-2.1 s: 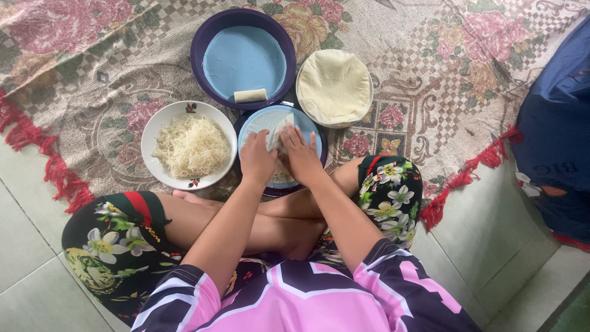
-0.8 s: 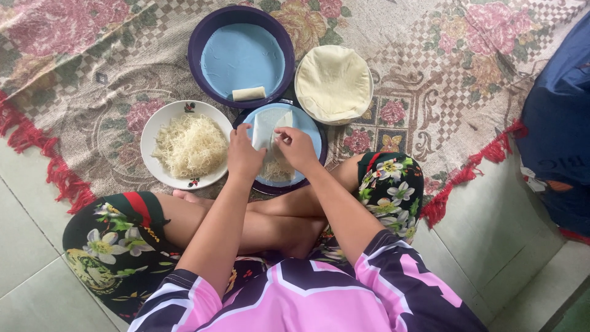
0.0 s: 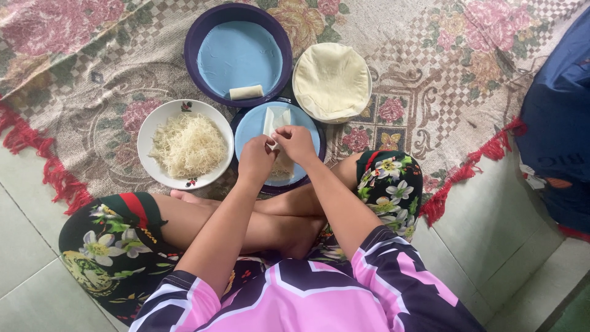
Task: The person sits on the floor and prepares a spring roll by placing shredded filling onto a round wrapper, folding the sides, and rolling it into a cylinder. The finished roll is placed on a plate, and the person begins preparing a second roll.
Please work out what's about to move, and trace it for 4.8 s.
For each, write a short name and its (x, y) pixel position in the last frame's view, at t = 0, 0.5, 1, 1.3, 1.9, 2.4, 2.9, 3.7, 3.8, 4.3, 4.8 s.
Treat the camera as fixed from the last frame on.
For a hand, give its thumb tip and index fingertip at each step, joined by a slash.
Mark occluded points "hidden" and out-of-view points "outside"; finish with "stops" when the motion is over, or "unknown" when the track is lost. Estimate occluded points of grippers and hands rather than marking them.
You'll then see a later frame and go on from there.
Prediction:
left hand: (276, 152)/(272, 147) (269, 154)/(265, 141) (267, 155)/(265, 142) (271, 145)/(264, 124) (272, 142)/(266, 117) (275, 161)/(275, 157) (274, 160)/(274, 160) (276, 159)/(274, 157) (278, 159)/(275, 157) (274, 151)/(277, 154) (274, 155)/(274, 145)
right hand: (272, 136)/(273, 133) (274, 131)/(272, 128) (274, 133)/(275, 126) (290, 126)/(289, 109) (291, 134)/(290, 114) (295, 171)/(292, 170) (296, 172)/(294, 173) (290, 172)/(293, 171) (290, 169)/(291, 169) (287, 149)/(284, 146) (288, 147)/(288, 135)

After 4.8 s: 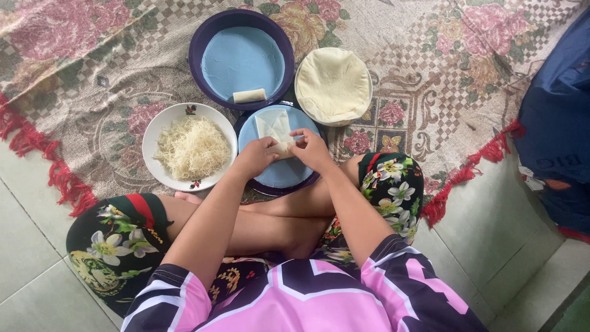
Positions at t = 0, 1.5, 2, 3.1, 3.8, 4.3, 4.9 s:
left hand: (277, 156)/(277, 147) (277, 152)/(274, 152) (270, 161)/(273, 150) (269, 152)/(266, 141) (265, 140)/(265, 141) (265, 144)/(269, 143) (268, 152)/(266, 146)
right hand: (291, 148)/(291, 137) (291, 147)/(285, 149) (286, 160)/(283, 148) (284, 142)/(286, 142) (284, 140)/(289, 137) (283, 139)/(286, 139) (284, 151)/(283, 144)

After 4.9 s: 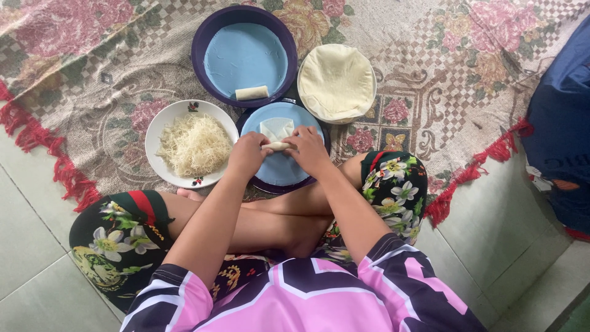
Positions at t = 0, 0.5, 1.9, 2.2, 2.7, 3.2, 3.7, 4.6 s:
filled spring roll wrapper: (277, 142) (278, 141) (280, 144) (281, 143) (279, 140) (274, 135) (280, 144) (250, 81)
left hand: (270, 151)/(268, 145) (269, 139)/(264, 138) (270, 141)/(269, 139) (281, 145)/(275, 133) (274, 138)/(262, 131) (279, 134)/(274, 136) (283, 149)/(284, 146) (243, 80)/(236, 76)
right hand: (286, 149)/(285, 143) (285, 141)/(289, 137) (289, 143)/(288, 138) (290, 137)/(290, 135) (287, 143)/(288, 141) (279, 140)/(282, 139) (280, 133)/(283, 119) (261, 82)/(264, 74)

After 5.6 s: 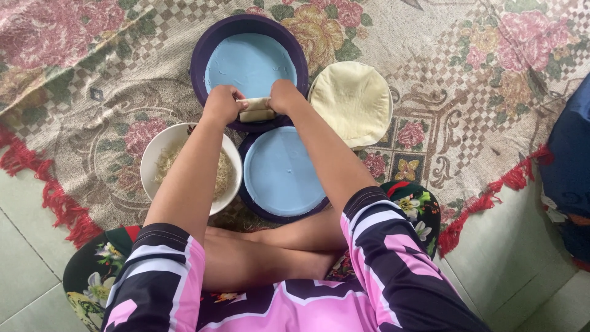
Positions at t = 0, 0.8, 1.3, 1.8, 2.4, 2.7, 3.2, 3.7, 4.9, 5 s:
small bunch of cream round wrappers: (350, 103) (350, 103) (350, 103) (353, 97) (349, 92) (304, 148) (275, 172) (274, 178) (261, 167) (266, 161)
single thin translucent wrapper: hidden hidden hidden hidden hidden hidden hidden hidden (298, 173) (305, 163)
left hand: (245, 105)/(243, 102) (245, 104)/(245, 102) (257, 101)/(254, 92) (332, 120)/(333, 121) (332, 108)/(308, 96) (281, 162)/(279, 156) (271, 186)/(273, 179) (276, 190)/(274, 181) (256, 184)/(261, 182) (250, 175)/(253, 173)
right hand: (268, 100)/(272, 103) (265, 99)/(265, 99) (284, 109)/(283, 100) (350, 130)/(351, 120) (353, 109)/(353, 109) (289, 184)/(293, 189) (287, 192)/(283, 183) (284, 201)/(286, 185) (319, 161)/(315, 165) (330, 155)/(327, 157)

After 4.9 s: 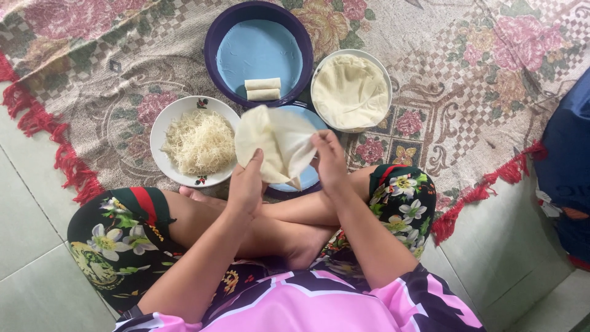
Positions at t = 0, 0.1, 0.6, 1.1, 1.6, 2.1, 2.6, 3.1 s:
small bunch of cream round wrappers: (263, 144) (268, 139) (272, 154) (242, 148) (220, 149) (208, 132) (223, 135) (279, 139)
single thin translucent wrapper: (297, 148) (305, 141) (297, 152) (302, 146) (307, 138) (377, 128) (288, 147) (299, 146)
left hand: (257, 154)/(262, 156) (251, 144)/(255, 146) (257, 149)/(261, 147) (210, 129)/(226, 132) (191, 126)/(205, 130) (186, 117)/(192, 120) (205, 120)/(216, 122) (274, 137)/(296, 140)
right hand: (317, 137)/(314, 141) (328, 133)/(325, 136) (301, 136)/(302, 143) (321, 126)/(322, 130) (336, 121)/(336, 124) (381, 97)/(378, 102) (257, 180)/(266, 158) (280, 155)/(277, 137)

